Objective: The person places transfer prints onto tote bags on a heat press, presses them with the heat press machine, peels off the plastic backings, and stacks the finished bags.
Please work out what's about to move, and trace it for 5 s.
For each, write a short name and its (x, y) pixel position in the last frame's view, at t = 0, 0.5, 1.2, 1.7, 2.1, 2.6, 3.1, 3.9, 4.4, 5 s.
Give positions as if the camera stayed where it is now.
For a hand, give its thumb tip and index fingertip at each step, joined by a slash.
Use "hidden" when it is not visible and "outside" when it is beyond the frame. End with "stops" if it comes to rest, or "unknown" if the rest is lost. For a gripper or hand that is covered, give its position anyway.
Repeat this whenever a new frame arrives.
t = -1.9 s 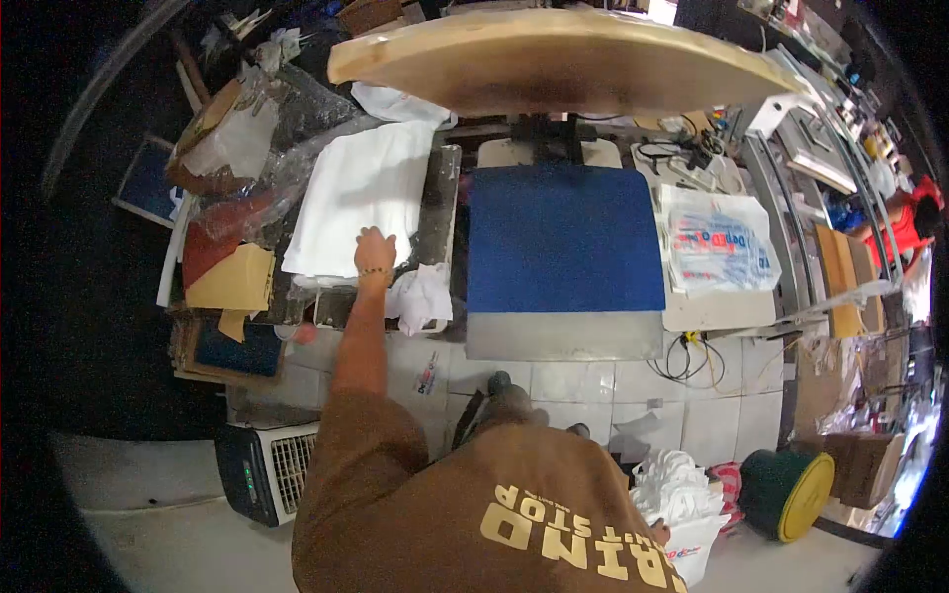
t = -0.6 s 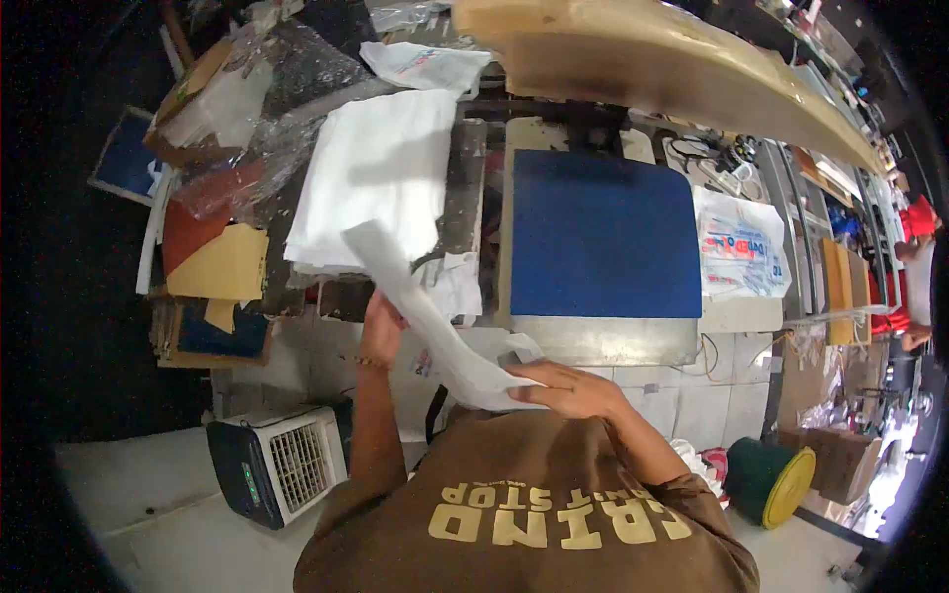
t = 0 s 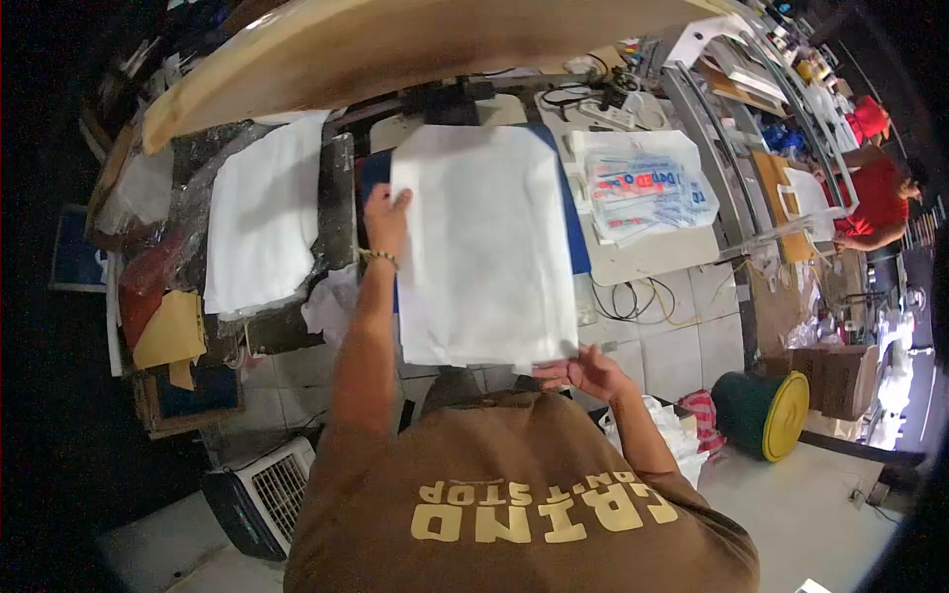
left hand: (408, 188)/(399, 189) (390, 186)/(382, 188) (491, 262)/(468, 221) stops
right hand: (589, 341)/(545, 339) (541, 376)/(540, 390) (605, 207)/(630, 178) (604, 203)/(617, 193) (629, 193)/(631, 196) (651, 190)/(652, 195) (649, 197)/(648, 202) (649, 193)/(656, 193) (667, 190)/(682, 184) (696, 181)/(698, 182)

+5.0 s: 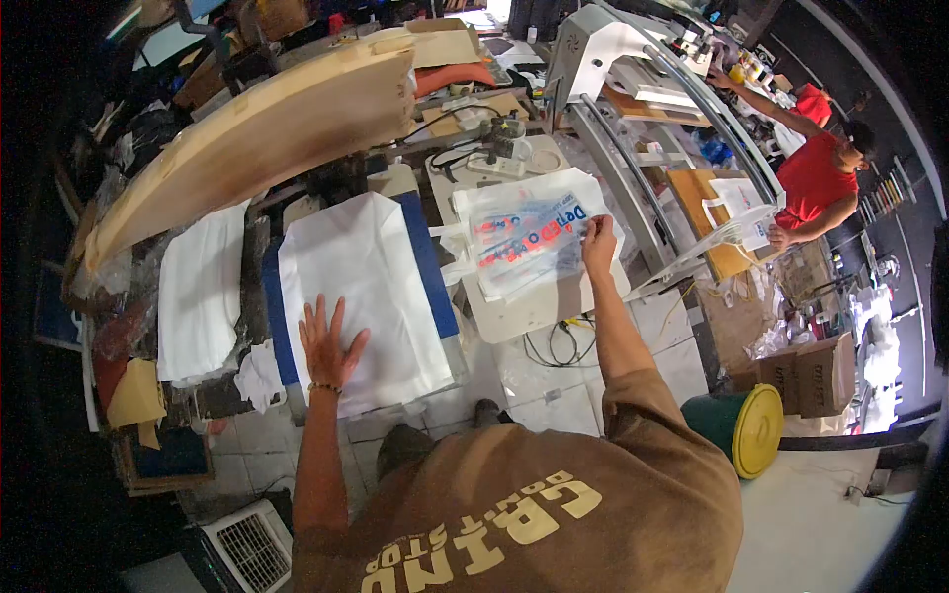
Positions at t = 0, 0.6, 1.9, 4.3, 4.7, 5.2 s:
clear logo transfer sheet: (537, 236) (409, 225) (352, 305) hidden hidden hidden
heat press upper platen with lever: (252, 144) (252, 144) (252, 144) hidden (319, 339) (322, 322)
left hand: (367, 330)/(340, 296) (304, 324)/(284, 311) (312, 299)/(299, 283) unknown
right hand: (588, 218)/(591, 218) (470, 233)/(479, 226) (407, 296)/(417, 285) unknown

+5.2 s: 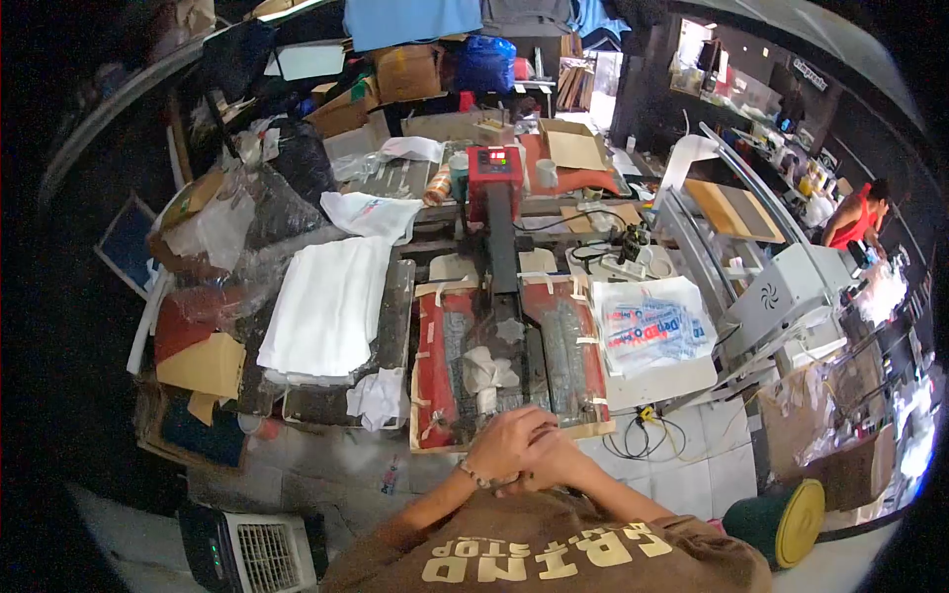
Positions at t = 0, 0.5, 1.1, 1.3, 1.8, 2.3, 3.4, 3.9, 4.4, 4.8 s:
white tote bag: (543, 470) (543, 470) (543, 470) (543, 470) (543, 470) (543, 470) (543, 470) (543, 470) (543, 470) (508, 251)
heat press upper platen with lever: (507, 356) (504, 353) (508, 355) (508, 353) (505, 355) (506, 358) (523, 363) (514, 283) (506, 212) (493, 192)
left hand: (551, 432)/(549, 419) (546, 395)/(542, 386) (520, 353)/(516, 350) (521, 353)/(516, 350) (521, 353)/(516, 351) (505, 326)/(498, 311) (479, 267)/(477, 260) unknown
right hand: (510, 485)/(506, 458) (494, 482)/(503, 445) (497, 487)/(510, 454) (495, 487)/(507, 452) (504, 486)/(516, 462) (502, 486)/(512, 458) (504, 450)/(537, 383) unknown

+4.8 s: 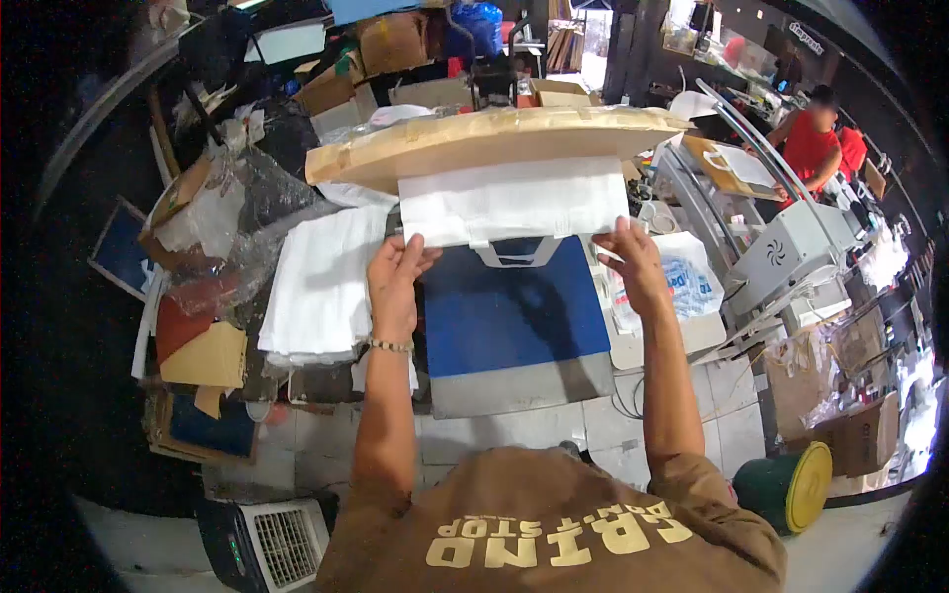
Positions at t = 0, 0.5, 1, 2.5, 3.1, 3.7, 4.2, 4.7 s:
white tote bag: (513, 202) (513, 214) (513, 221) (509, 324) stops
heat press upper platen with lever: (497, 138) (497, 138) (497, 138) (497, 138) (497, 138) (497, 138) (475, 162) (405, 151)
left hand: (414, 232)/(421, 237) (419, 250)/(420, 259) (422, 262)/(423, 271) (488, 334)/(467, 306) (526, 342)/(514, 310) (455, 353)/(456, 344) (360, 252)/(363, 250) (461, 147)/(486, 127)
right hand: (618, 217)/(606, 222) (609, 236)/(604, 228) (609, 248)/(604, 243) (579, 381)/(566, 392) (561, 396)/(566, 387) (622, 4)/outside outside outside

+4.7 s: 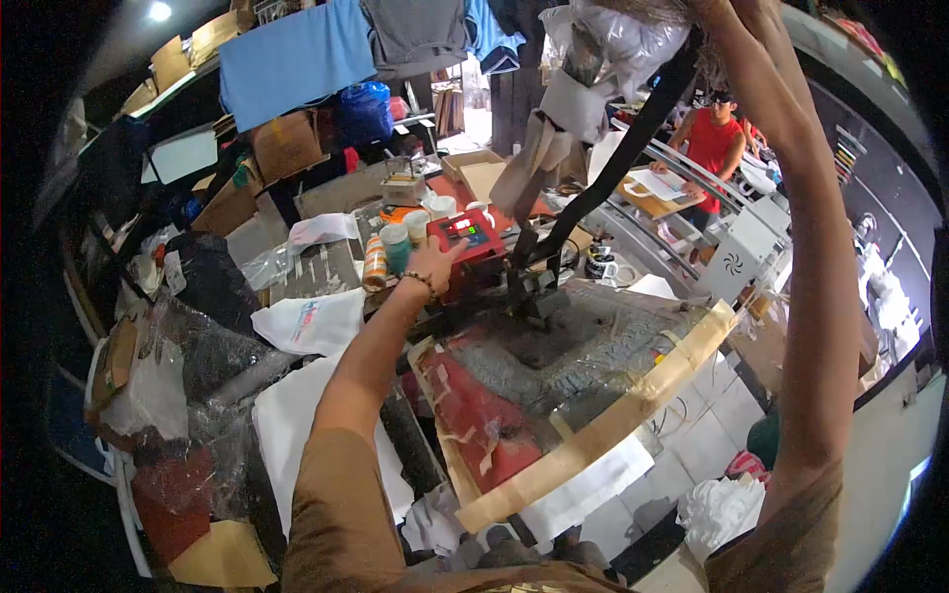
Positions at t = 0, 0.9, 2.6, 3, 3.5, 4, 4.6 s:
heat press upper platen with lever: (564, 378) (592, 380) (536, 340) (525, 298) stops
crumpled white cloth: (432, 522) (432, 522) (432, 522) (438, 521) (563, 411) (605, 394) (534, 431)
left hand: (440, 270)/(461, 242) (443, 281)/(461, 243) (477, 485)/(474, 471) (431, 530)/(435, 516) (563, 424)/(565, 407) (590, 399)/(593, 387) (533, 434)/(537, 425)
right hand: outside (705, 3)/outside (732, 295)/(620, 263) (565, 440)/(576, 401) (598, 435)/(600, 406) (615, 434)/(616, 412) (615, 434)/(614, 412)

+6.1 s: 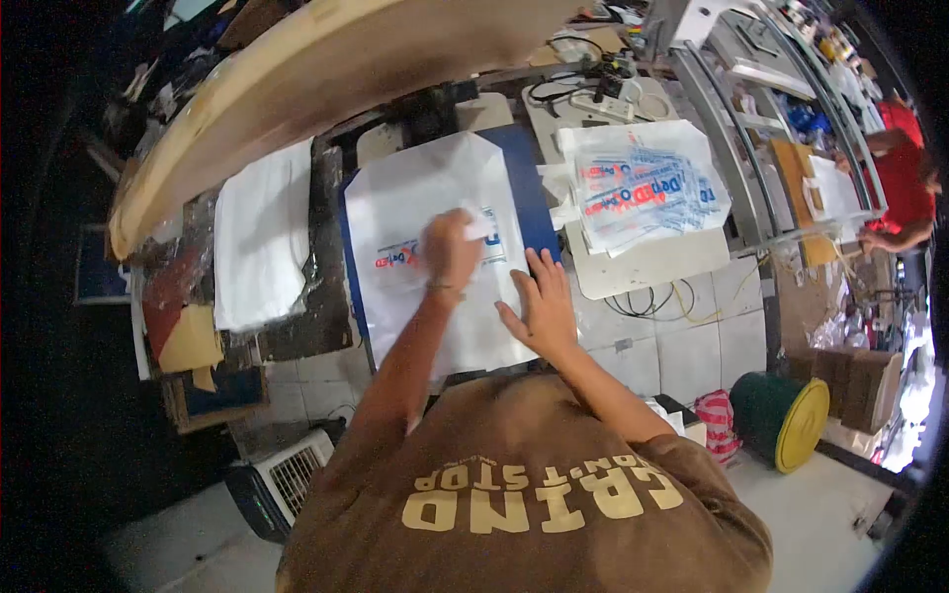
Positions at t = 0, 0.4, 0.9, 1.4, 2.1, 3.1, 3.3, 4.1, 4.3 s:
crumpled white cloth: (472, 227) (460, 242) (362, 277) (368, 264) (344, 260) (451, 257) (486, 258) (478, 214) (471, 218)
left hand: (466, 233)/(457, 222) (451, 250)/(449, 239) (406, 249)/(399, 243) (393, 247)/(382, 240) (363, 257)/(353, 250) (456, 262)/(456, 252) (480, 264)/(476, 251) (476, 216)/(476, 203) (479, 224)/(481, 211)

